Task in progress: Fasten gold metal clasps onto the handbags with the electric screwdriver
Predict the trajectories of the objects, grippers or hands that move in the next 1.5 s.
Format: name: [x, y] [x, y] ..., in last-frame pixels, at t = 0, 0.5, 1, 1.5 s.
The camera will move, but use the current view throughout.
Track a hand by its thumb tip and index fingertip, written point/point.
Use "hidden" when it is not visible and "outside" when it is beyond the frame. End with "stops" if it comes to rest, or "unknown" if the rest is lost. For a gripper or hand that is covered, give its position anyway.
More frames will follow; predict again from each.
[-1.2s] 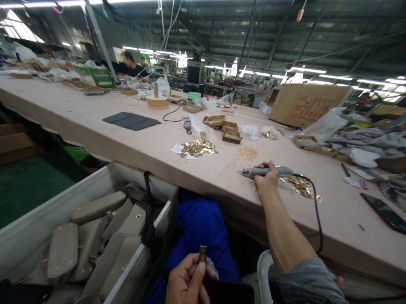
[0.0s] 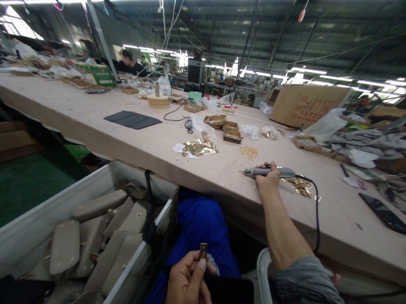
grey electric screwdriver: [271, 172] [291, 189] [263, 258] [251, 264]
black handbag: [227, 291] outside outside outside
left hand: [206, 257]/[211, 265] [204, 261]/[214, 264] [204, 265]/[214, 268] [204, 267]/[213, 269]
right hand: [273, 162]/[270, 165] [292, 174]/[293, 182] [243, 241]/[249, 246] [227, 248]/[233, 253]

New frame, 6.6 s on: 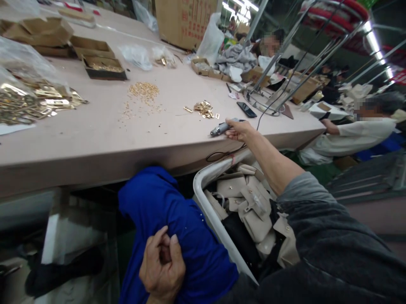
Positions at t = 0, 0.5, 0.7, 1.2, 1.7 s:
beige handbag: [256, 209] [253, 212] [255, 210] [300, 223] hidden
left hand: [173, 237]/[167, 229] [172, 232]/[163, 227] [172, 233]/[162, 227] [184, 235]/[171, 226] outside/[199, 283]
right hand: [225, 120]/[229, 125] [247, 192]/[251, 187] [257, 212]/[260, 209] [295, 188]/[287, 184] outside/[271, 265]

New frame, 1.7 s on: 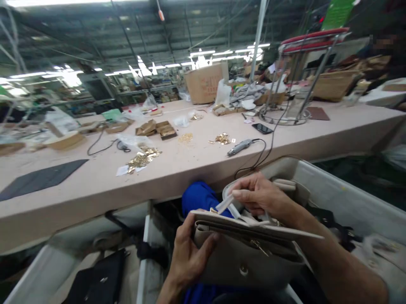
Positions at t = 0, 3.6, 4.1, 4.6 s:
beige handbag: [247, 258] hidden hidden [203, 250]
gold clasp front plate: hidden [213, 151] [205, 173] [191, 213]
right hand: [234, 197]/[232, 202] [213, 156]/[210, 153] unknown

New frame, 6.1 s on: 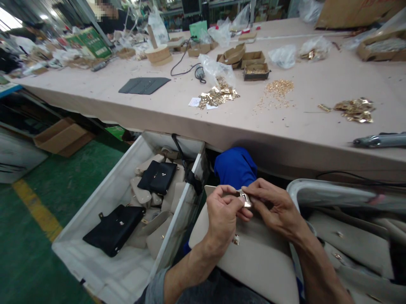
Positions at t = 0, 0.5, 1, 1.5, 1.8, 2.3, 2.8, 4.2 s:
beige handbag: [247, 249] [250, 251] [248, 250] [249, 252] [250, 250] [248, 250] [249, 249] [247, 208]
gold clasp front plate: [246, 200] [247, 194] [247, 184] [247, 184] [246, 182] [245, 180] [246, 178] hidden
left hand: [248, 197]/[238, 193] [250, 197]/[251, 194] [245, 187]/[250, 198] [246, 185]/[244, 202] [242, 182]/[245, 196] [245, 185]/[249, 184] [256, 187]/[248, 190] [250, 168]/[248, 180]
right hand: [251, 197]/[240, 192] [252, 197]/[248, 205] [251, 189]/[250, 197] [250, 181]/[257, 201] [248, 183]/[246, 188] [247, 175]/[246, 183] [246, 175]/[247, 182] [244, 160]/[250, 175]

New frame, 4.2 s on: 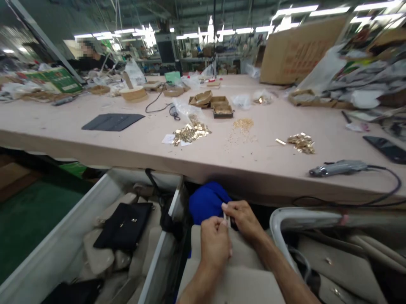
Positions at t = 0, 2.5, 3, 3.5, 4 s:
beige handbag: [233, 274] hidden outside outside outside
gold clasp backing plate: hidden [200, 127] [236, 210] [242, 222] [238, 224]
right hand: [222, 205]/[231, 222] [202, 131]/[204, 127] [233, 215]/[231, 200] [241, 216]/[240, 213] [237, 216]/[235, 213]

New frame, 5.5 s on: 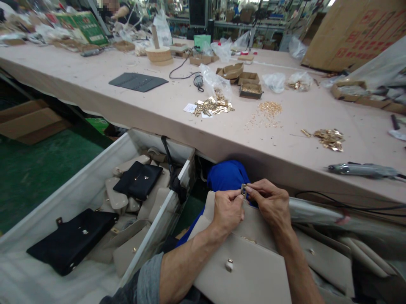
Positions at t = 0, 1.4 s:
beige handbag: [243, 255] [249, 228]
left hand: [245, 195]/[251, 196] [253, 189]/[249, 202]

